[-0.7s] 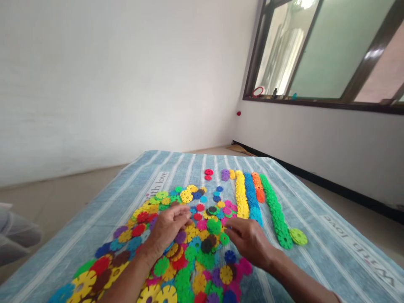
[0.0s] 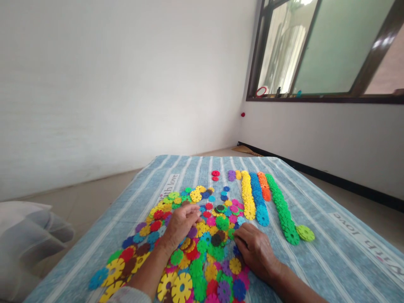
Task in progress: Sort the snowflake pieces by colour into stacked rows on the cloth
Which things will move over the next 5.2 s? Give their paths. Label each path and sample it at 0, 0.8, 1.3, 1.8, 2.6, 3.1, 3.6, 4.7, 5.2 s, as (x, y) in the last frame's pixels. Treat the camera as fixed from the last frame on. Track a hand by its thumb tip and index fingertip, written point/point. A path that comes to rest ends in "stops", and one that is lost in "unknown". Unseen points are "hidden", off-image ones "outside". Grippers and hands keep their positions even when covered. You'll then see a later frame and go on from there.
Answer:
left hand: (202, 212)/(202, 210) (199, 213)/(200, 216) (198, 214)/(200, 218) (199, 214)/(200, 219) (198, 213)/(199, 219) (200, 216)/(201, 222) (221, 243)/(221, 233) (216, 236)/(214, 233) (217, 243)/(211, 244)

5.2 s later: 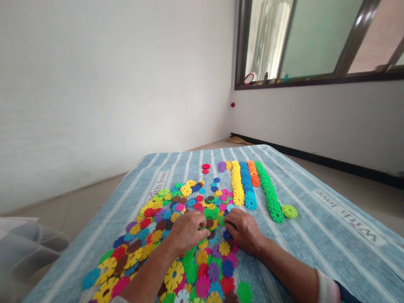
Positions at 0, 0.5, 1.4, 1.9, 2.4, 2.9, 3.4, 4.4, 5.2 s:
left hand: (207, 233)/(201, 234) (199, 219)/(195, 225) (198, 219)/(199, 221) stops
right hand: (228, 223)/(225, 228) (228, 224)/(226, 230) (227, 224)/(226, 229) (228, 224)/(226, 229) (218, 229)/(215, 231) (202, 250)/(202, 245) (202, 247)/(204, 256) (199, 244)/(199, 249) (204, 243)/(204, 237)

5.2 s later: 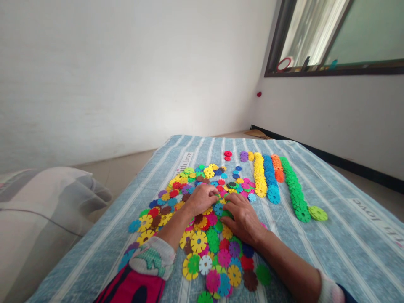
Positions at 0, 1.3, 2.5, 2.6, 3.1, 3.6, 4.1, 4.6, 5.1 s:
small green snowflake piece: hidden hidden (232, 202) (232, 202) (231, 201) (232, 198) (223, 191) stops
left hand: (218, 198)/(219, 199) (232, 199)/(236, 198) (238, 206)/(237, 200) (238, 206)/(237, 200) (237, 207)/(237, 202) (235, 202)/(234, 199) (225, 192)/(224, 190) stops
right hand: (222, 219)/(223, 214) (232, 202)/(225, 195) (234, 198)/(229, 199) (234, 197)/(229, 198) (234, 198)/(229, 197) (234, 200)/(229, 198) (228, 208)/(226, 211) (218, 232)/(219, 229) (220, 225)/(226, 234)

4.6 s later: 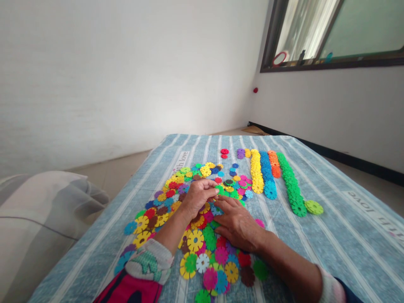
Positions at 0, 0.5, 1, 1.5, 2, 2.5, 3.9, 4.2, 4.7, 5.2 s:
small green snowflake piece: (220, 189) (220, 189) (220, 190) (220, 191) (220, 191) (221, 192) (229, 196) stops
left hand: (221, 191)/(219, 189) (221, 191)/(219, 188) (221, 191)/(219, 189) (220, 192)/(219, 189) (221, 192)/(219, 189) (222, 194)/(221, 192) (229, 202)/(228, 197) stops
right hand: (215, 231)/(216, 227) (217, 223)/(223, 232) (213, 231)/(222, 236) (241, 196)/(243, 203) (241, 204)/(246, 205) (241, 206)/(242, 205) (231, 201)/(238, 203) (232, 200)/(236, 202) (232, 198)/(233, 201) (230, 199)/(231, 198)

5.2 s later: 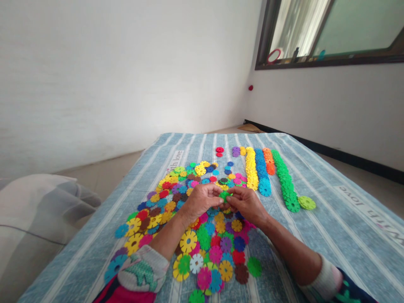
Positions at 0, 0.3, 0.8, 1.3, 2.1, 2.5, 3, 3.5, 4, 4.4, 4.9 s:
small green snowflake piece: (224, 195) (224, 195) (224, 195) (223, 196) (228, 169) (230, 160) (234, 154) (233, 155) (229, 151) (228, 147) (229, 146)
right hand: (224, 198)/(225, 198) (224, 199)/(226, 198) (224, 199)/(226, 199) (226, 199)/(226, 199) (245, 210)/(245, 217) (244, 209)/(243, 217) (239, 212)/(237, 216) (238, 212)/(234, 215) (237, 213)/(235, 216) (239, 213)/(236, 217) (239, 213)/(237, 218)

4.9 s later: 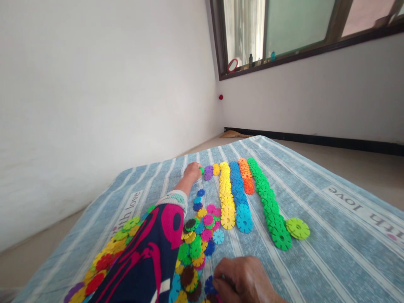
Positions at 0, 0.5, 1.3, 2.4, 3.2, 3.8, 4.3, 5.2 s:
small green snowflake piece: (202, 170) (202, 171) (202, 171) (198, 179) stops
light blue snowflake piece: (175, 284) (175, 284) (175, 284) (175, 284) (175, 284) (175, 284) (172, 293) (230, 251)
left hand: (199, 173)/(202, 171) (200, 171)/(202, 167) (198, 175)/(200, 171) (169, 267)/(174, 265) (161, 282)/(171, 282) (156, 285)/(169, 285) outside outside
right hand: (219, 283)/(217, 292) (219, 282)/(218, 292) (219, 283)/(219, 292) (222, 277)/(219, 284) (222, 290)/(225, 296) (223, 294)/(226, 299) (223, 292)/(225, 298) (233, 263)/(232, 260)

